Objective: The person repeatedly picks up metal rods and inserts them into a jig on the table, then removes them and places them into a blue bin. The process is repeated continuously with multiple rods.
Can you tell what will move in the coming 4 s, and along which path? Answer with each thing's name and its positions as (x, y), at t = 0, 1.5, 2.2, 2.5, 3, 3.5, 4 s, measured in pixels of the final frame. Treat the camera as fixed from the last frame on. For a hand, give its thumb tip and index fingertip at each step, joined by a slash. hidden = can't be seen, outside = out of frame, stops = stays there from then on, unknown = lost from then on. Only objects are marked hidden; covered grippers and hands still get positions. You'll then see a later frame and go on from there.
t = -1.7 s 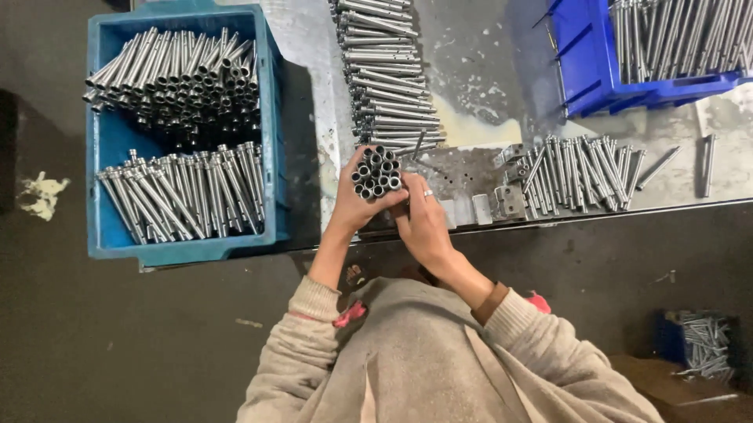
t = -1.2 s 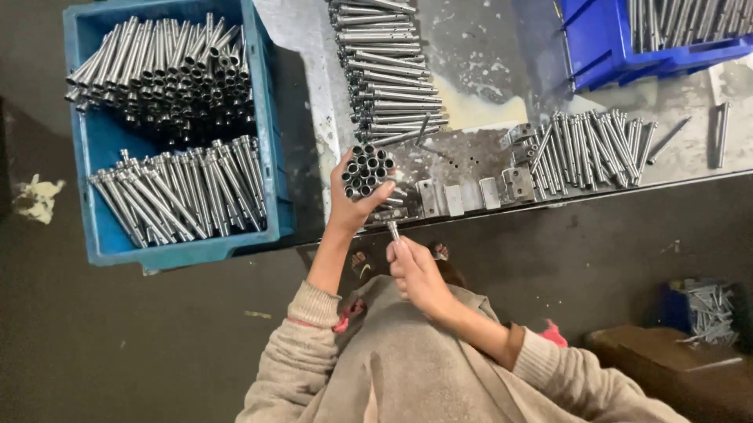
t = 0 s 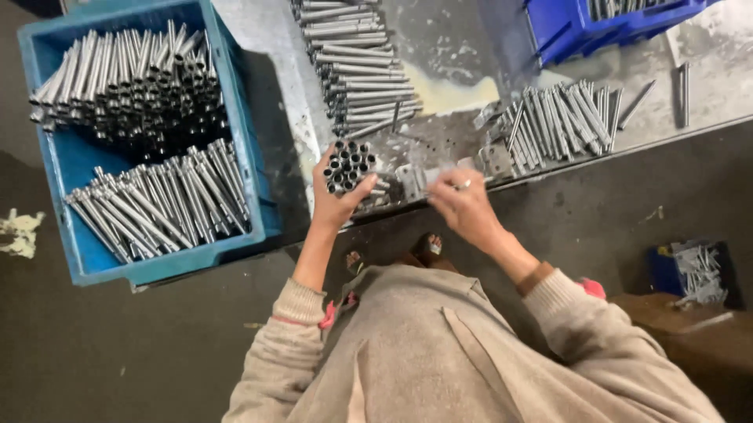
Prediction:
bundle of metal tubes: (349, 167) (364, 157) (366, 170) (368, 164) (333, 168) (352, 162) (358, 154)
shiny metal tube: hidden (400, 244) (394, 250) (432, 181) hidden hidden hidden
left hand: (373, 183)/(360, 162) (395, 175)/(378, 150) (386, 180)/(352, 143) (385, 175)/(364, 151) (358, 170)/(340, 159) (380, 158)/(363, 143) (389, 160)/(376, 142)
right hand: (429, 191)/(427, 188) (394, 211)/(384, 232) (401, 233)/(401, 244) (431, 189)/(430, 183) (531, 117)/(550, 100) (419, 170)/(403, 185) (385, 200)/(378, 224)

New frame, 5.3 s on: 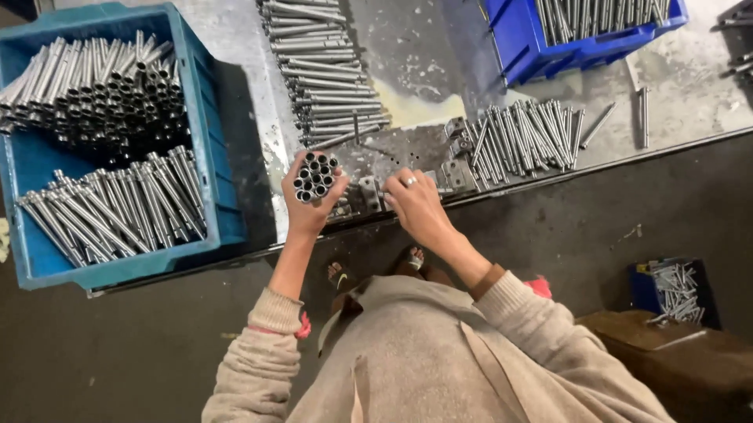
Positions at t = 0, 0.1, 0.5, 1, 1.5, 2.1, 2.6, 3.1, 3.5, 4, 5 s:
bundle of metal tubes: (315, 177) (317, 177) (311, 175) (315, 176) (312, 178) (315, 169) (313, 166) (315, 166) (301, 172) (305, 182) (314, 166)
shiny metal tube: (406, 192) (407, 192) (409, 196) (413, 203) (382, 163) (360, 136) stops
shiny metal tube: hidden hidden hidden hidden hidden hidden (353, 245) (349, 246) (367, 237) (390, 216) hidden
left hand: (348, 175)/(335, 165) (348, 174)/(335, 164) (345, 169)/(334, 165) (348, 172)/(336, 165) (343, 170)/(331, 162) (347, 173)/(330, 156) (342, 170)/(330, 150) (340, 174)/(329, 153) (330, 176)/(315, 154) (334, 176)/(313, 155) (341, 166)/(325, 151)
right hand: (389, 199)/(392, 197) (388, 197)/(393, 194) (390, 205)/(395, 201) (390, 212)/(397, 208) (368, 166)/(370, 160) (365, 199)/(362, 205) (352, 221)/(342, 239) (343, 215)/(342, 241) (365, 234)/(357, 228) (379, 210)/(379, 201) (346, 216)/(335, 231)

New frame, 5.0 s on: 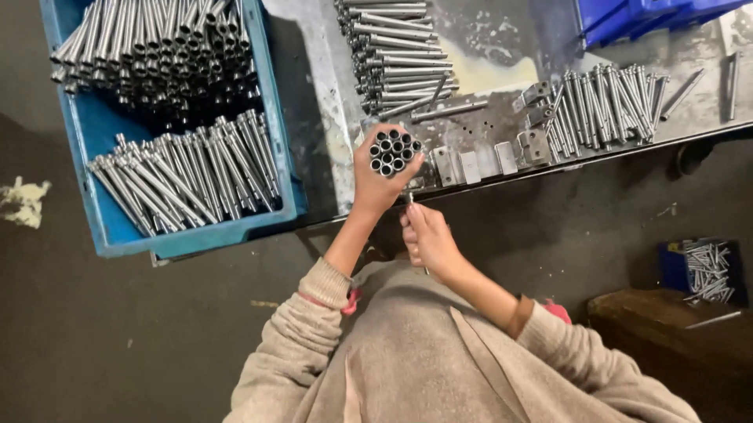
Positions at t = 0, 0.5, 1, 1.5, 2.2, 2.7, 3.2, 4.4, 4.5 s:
bundle of metal tubes: (393, 153) (383, 160) (392, 153) (388, 148) (372, 170) (394, 149) (398, 141) stops
shiny metal tube: (418, 233) (408, 241) (425, 229) (480, 186) hidden hidden hidden hidden hidden
shiny metal tube: hidden hidden hidden hidden hidden hidden (419, 227) (479, 169) (476, 175)
left hand: (423, 153)/(406, 136) (414, 159)/(399, 139) (419, 153)/(406, 135) (414, 148)/(400, 136) (406, 152)/(388, 150) (431, 146)/(411, 140) (431, 141)/(414, 132) stops
right hand: (412, 205)/(400, 221) (403, 203)/(396, 226) (421, 194)/(413, 216) (459, 195)/(455, 190) (586, 104)/(615, 78) (443, 178)/(438, 186) (414, 202)/(409, 228) (460, 176)/(459, 168) (460, 182)/(460, 177)

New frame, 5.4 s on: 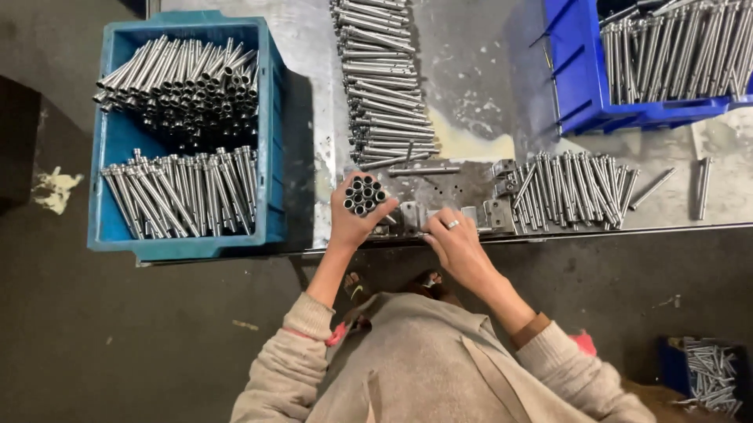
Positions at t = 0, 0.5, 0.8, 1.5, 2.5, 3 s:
bundle of metal tubes: (364, 195) (364, 193) (358, 195) (365, 191) (351, 203) (347, 207)
shiny metal tube: (442, 234) (443, 236) (574, 188) hidden hidden hidden
shiny metal tube: hidden hidden hidden hidden (385, 278) (436, 236)
left hand: (397, 196)/(379, 192) (398, 196)/(380, 191) (390, 197)/(370, 186) (392, 187)/(379, 180) (382, 200)/(370, 192) (374, 203)/(363, 197)
right hand: (426, 237)/(427, 234) (433, 246)/(434, 245) (554, 189)/(559, 187) (409, 236)/(401, 238) (385, 245)/(378, 264) (426, 239)/(420, 231)

